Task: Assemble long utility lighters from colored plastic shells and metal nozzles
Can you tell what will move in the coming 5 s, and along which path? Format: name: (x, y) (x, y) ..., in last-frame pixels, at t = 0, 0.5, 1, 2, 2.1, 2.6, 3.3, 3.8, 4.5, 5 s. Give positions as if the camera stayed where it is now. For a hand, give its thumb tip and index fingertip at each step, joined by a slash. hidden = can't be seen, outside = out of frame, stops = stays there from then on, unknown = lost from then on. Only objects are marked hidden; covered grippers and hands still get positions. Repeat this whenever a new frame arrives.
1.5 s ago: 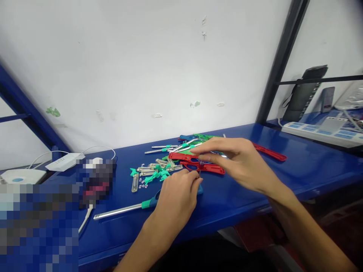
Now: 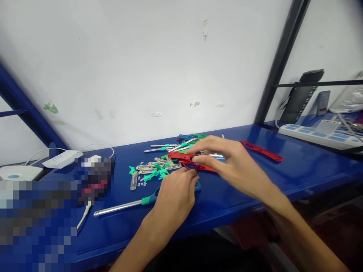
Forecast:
blue utility lighter: (153, 199) (153, 198) (154, 198) (153, 196) (151, 197) (173, 189) (220, 157) (218, 166) (217, 162) (192, 207)
screwdriver with clear and red handle: (197, 163) hidden hidden (224, 164) (227, 171) (210, 183) stops
left hand: (195, 176)/(197, 185) (194, 177)/(198, 183) (195, 177)/(198, 180) (194, 180)/(194, 176) (192, 179)/(191, 174) (173, 195)/(177, 184) (189, 173)/(197, 170) (230, 194)/(214, 165) (209, 172)/(197, 154) (172, 171)/(184, 176)
right hand: (193, 158)/(188, 157) (194, 155)/(185, 155) (198, 157)/(178, 150) (240, 157)/(240, 153) (242, 167)/(243, 163) (213, 196)/(206, 174) (233, 171)/(220, 160) (229, 171)/(218, 174) (232, 174)/(218, 168) (210, 211)/(191, 219)

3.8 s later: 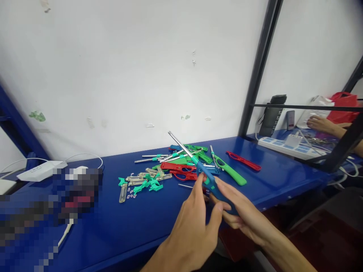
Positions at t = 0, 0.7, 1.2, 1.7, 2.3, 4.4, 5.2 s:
blue utility lighter: (205, 175) (205, 172) (181, 216) (197, 210) (203, 204) (262, 162) (262, 162)
green plastic shell half: (230, 171) (230, 171) (230, 171) (230, 171) (230, 171) (179, 205) (180, 205)
left hand: (215, 202)/(201, 174) (197, 181)/(187, 165) (163, 181)/(174, 186) (178, 170)/(193, 197) (193, 169)/(208, 187) unknown
right hand: (214, 180)/(206, 183) (216, 183)/(205, 178) (197, 219)/(180, 230) (213, 234)/(198, 230) (215, 217)/(200, 237) (186, 198)/(183, 198) (215, 154)/(219, 154)

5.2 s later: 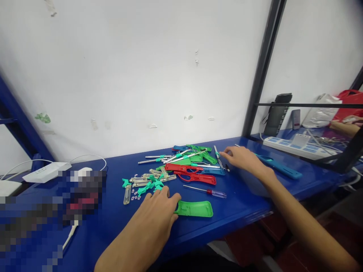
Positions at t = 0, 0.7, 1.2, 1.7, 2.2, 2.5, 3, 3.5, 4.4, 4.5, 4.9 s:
green plastic shell half: (186, 208) (186, 208) (185, 211) (185, 211) (185, 211) (185, 211) (185, 211) (186, 211) (196, 191) (216, 162) (226, 158)
metal nozzle with teal collar and wires: (217, 155) (223, 140) (186, 160) (153, 181) (140, 211) (140, 219) (134, 225) (136, 218) (129, 212) stops
left hand: (170, 216)/(181, 201) (163, 219)/(176, 213) (170, 184)/(183, 171) (156, 182)/(169, 173) (150, 211)/(160, 201) (151, 218)/(157, 213) (145, 223)/(156, 216) (144, 217)/(153, 211) (137, 213)/(145, 204) (138, 214)/(144, 203) (140, 214)/(147, 205)
right hand: (220, 155)/(223, 154) (218, 139)/(217, 139) (189, 155)/(195, 167) (171, 162)/(167, 184) (179, 207)/(178, 198) (180, 201)/(178, 199) (180, 211)/(176, 209) (189, 195)/(185, 195) (206, 186)/(205, 187) (224, 161)/(224, 161) (224, 154)/(227, 154)

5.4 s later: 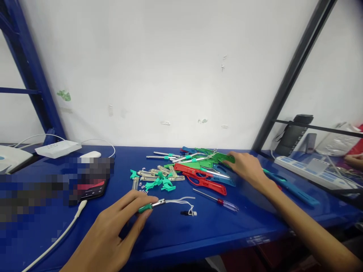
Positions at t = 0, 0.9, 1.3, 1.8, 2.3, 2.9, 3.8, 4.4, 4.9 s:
metal nozzle with teal collar and wires: (145, 208) (136, 201) (145, 206) (145, 208) (144, 213) (145, 217) (149, 217) stops
green plastic shell half: (218, 159) (188, 214) (185, 218) (182, 219) (181, 219) (181, 220) (188, 221) stops
left hand: (151, 210)/(158, 202) (140, 203)/(151, 196) (146, 207)/(157, 201) (146, 209)/(160, 203) (139, 216)/(157, 209) (126, 227)/(156, 213) (129, 225)/(161, 213) (140, 221)/(162, 213) (148, 220)/(163, 215)
right hand: (224, 160)/(229, 158) (194, 214)/(192, 214) (195, 209)/(192, 206) (174, 210)/(167, 195) (174, 213)/(160, 217) (181, 215)/(157, 213) (191, 218)/(184, 214) (194, 220)/(189, 220) (195, 217)/(190, 220)

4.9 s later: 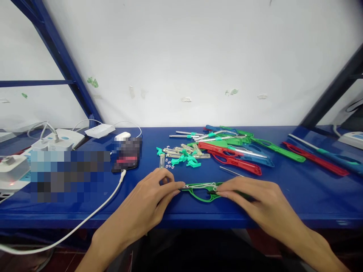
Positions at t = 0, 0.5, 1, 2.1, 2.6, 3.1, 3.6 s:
metal nozzle with teal collar and wires: (179, 186) (173, 187) (168, 188) stops
left hand: (176, 189)/(190, 187) (179, 190)/(189, 181) (208, 212)/(218, 197) (177, 192)/(188, 178) (177, 190)/(182, 183) (172, 184)/(179, 184) (173, 185)/(180, 187)
right hand: (223, 191)/(219, 194) (229, 202)/(214, 194) (227, 207)/(212, 192) (239, 191)/(230, 182) (252, 179)/(254, 178) (253, 184)/(254, 181) (239, 207)/(232, 195)

